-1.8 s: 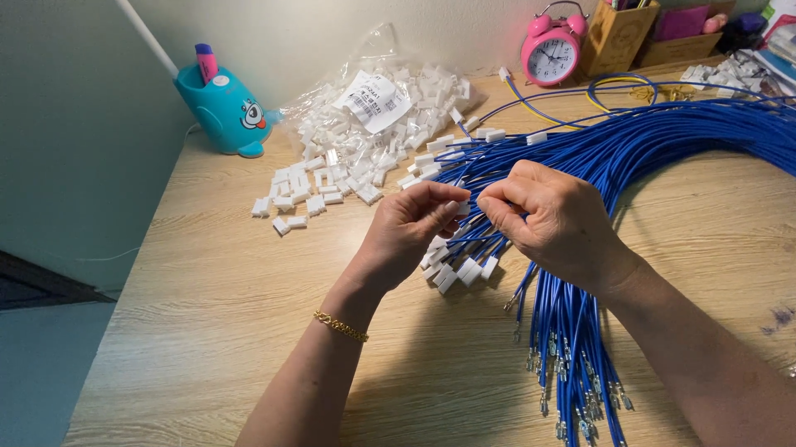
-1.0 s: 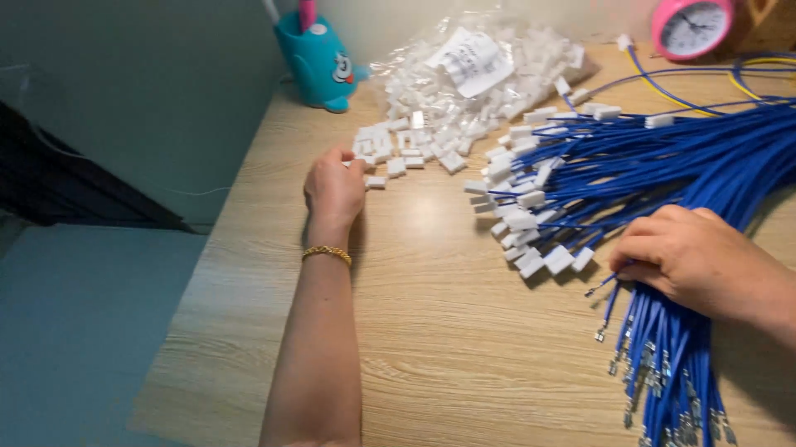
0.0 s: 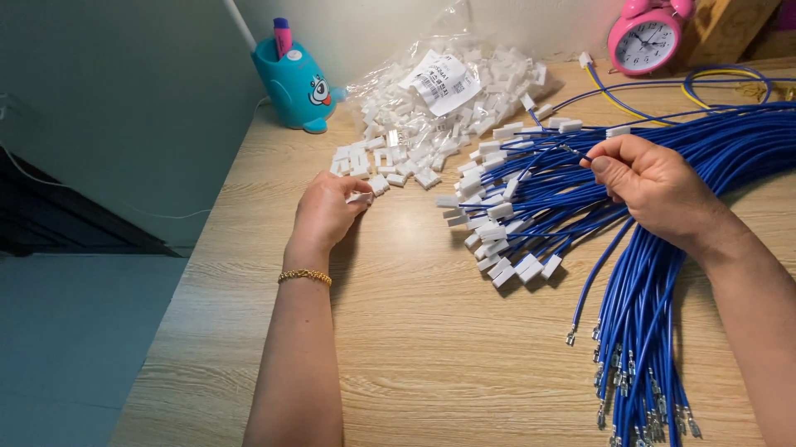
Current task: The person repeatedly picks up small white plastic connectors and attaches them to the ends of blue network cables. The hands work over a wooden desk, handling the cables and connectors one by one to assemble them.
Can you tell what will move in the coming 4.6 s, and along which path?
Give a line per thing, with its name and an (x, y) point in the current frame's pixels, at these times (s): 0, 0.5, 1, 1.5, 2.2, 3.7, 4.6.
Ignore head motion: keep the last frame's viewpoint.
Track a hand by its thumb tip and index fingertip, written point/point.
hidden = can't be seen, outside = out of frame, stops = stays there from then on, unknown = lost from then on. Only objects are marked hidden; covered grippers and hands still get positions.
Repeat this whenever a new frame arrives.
white plastic connector: (361, 197) (413, 156) (511, 193) (514, 196) (513, 197) (520, 206) (451, 218)
blue cable: (582, 155) (572, 168) (560, 185) (549, 195) (551, 192) (537, 201) (483, 214)
blue cable: (590, 283) (590, 283) (590, 283) (590, 283) (590, 283) (590, 283) (572, 300)
left hand: (369, 199)/(371, 193) (418, 166)/(415, 152) (522, 201)/(517, 181) (516, 201)/(518, 186) (511, 202)/(514, 185) (518, 204)/(527, 192) (349, 195)/(344, 194)
right hand: (594, 161)/(585, 162) (587, 169)/(576, 174) (577, 174)/(568, 193) (566, 191)/(566, 203) (569, 194)/(565, 192) (545, 203)/(544, 201) (579, 290)/(586, 284)

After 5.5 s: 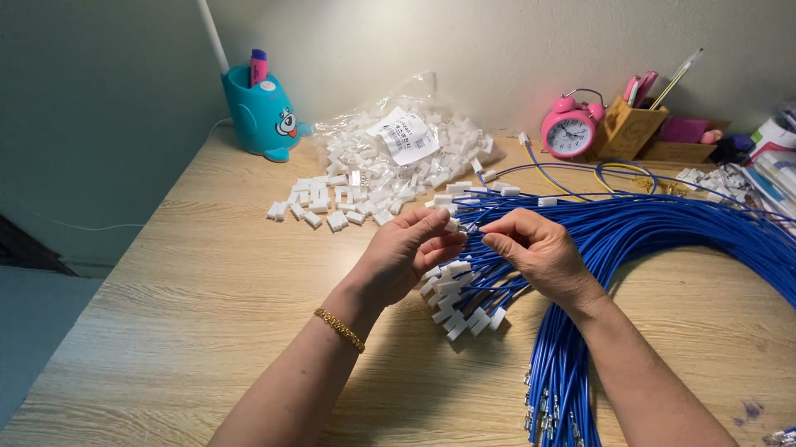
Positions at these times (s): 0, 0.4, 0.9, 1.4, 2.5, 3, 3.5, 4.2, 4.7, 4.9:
white plastic connector: (451, 225) (452, 227) (453, 226) (453, 231) (468, 235) (438, 223) hidden hidden hidden hidden
blue cable: (480, 228) (486, 227) (483, 226) (482, 230) (476, 241) (459, 222) hidden hidden hidden hidden
blue cable: hidden hidden hidden hidden hidden hidden (529, 373) (488, 231) (497, 236) (494, 237)
left hand: (445, 212)/(447, 216) (443, 212)/(450, 215) (441, 213)/(449, 217) (444, 213)/(444, 220) (463, 227)/(459, 232) (437, 222)/(433, 218) (433, 227)/(437, 228) (343, 218)/(341, 207) (358, 221)/(355, 228) (366, 224)/(357, 226)
right hand: (484, 235)/(482, 230) (491, 227)/(487, 225) (486, 230)/(485, 224) (485, 234)/(484, 230) (476, 243)/(476, 241) (538, 339)/(534, 335) (547, 346)/(541, 345) (495, 246)/(492, 229) (498, 251)/(502, 245) (493, 250)/(494, 238)

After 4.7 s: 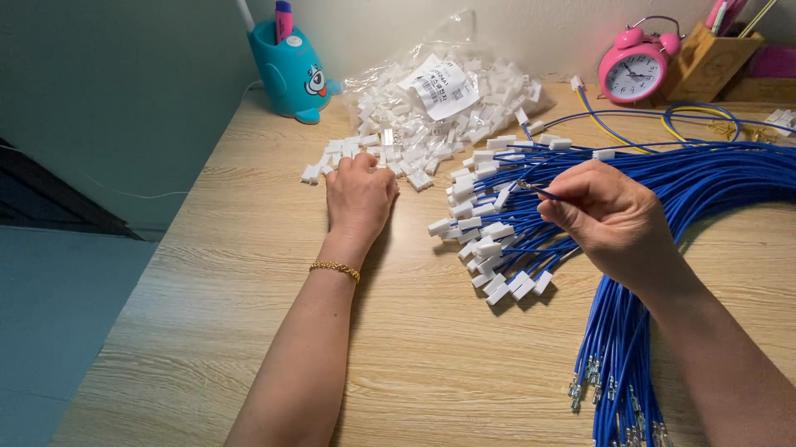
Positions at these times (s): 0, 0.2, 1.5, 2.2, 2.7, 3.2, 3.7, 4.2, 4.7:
white plastic connector: hidden hidden (498, 196) (507, 213) (494, 194) (565, 375) stops
white plastic connector: (371, 182) (371, 182) (371, 182) (371, 182) (379, 175) (386, 168) (393, 161) (451, 161) (490, 178)
blue cable: (542, 192) (539, 195) (539, 201) (533, 215) (519, 200) (581, 319) stops
blue cable: hidden hidden (537, 182) (528, 195) (516, 192) (526, 176) (539, 175) (526, 181) (537, 183)
left hand: (391, 181)/(387, 189) (399, 184)/(390, 187) (511, 212)/(511, 185) (517, 227)/(531, 203) (424, 197)/(432, 160) (384, 193)/(372, 191) (379, 139)/(396, 143) (462, 171)/(456, 145) (484, 184)/(493, 160)
right hand: (543, 210)/(549, 203) (537, 209)/(539, 196) (551, 205)/(549, 227) (542, 220)/(541, 236) (524, 207)/(515, 205) (534, 196)/(521, 195) (545, 191)/(537, 179) (539, 190)/(534, 187) (553, 181)/(547, 183)

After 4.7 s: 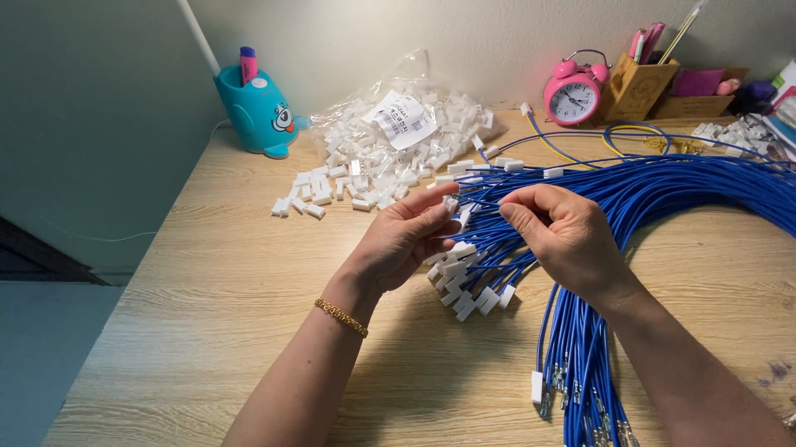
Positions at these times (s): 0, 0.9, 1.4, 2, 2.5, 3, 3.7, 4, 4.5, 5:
white plastic connector: (537, 386) (537, 386) (537, 386) (537, 386) (537, 386) (537, 386) (508, 342) (495, 361) stops
white plastic connector: (450, 202) (451, 207) (461, 224) (464, 229) (426, 224) hidden hidden hidden hidden hidden
blue cable: (545, 327) (545, 327) (545, 327) (545, 327) (545, 327) (545, 327) (538, 294) (522, 314) stops
blue cable: (491, 205) (493, 208) (486, 217) (478, 229) (474, 236) hidden hidden hidden hidden hidden
blue cable: hidden hidden hidden hidden hidden hidden hidden (553, 278) (491, 215) (488, 220)
left hand: (446, 209)/(452, 186) (448, 212)/(452, 196) (458, 224)/(460, 209) (461, 230)/(465, 215) (428, 226)/(432, 217) (458, 230)/(462, 226) (504, 365)/(502, 341) (482, 321)/(483, 306) (467, 215)/(465, 209) (465, 221)/(463, 216)
right hand: (505, 202)/(500, 204) (511, 199)/(504, 211) (501, 213)/(502, 225) (490, 223)/(488, 232) (555, 299)/(537, 293) (580, 334)/(555, 325) (593, 331)/(572, 326) (559, 292)/(556, 288) (487, 223)/(488, 231) (485, 223)/(485, 225)

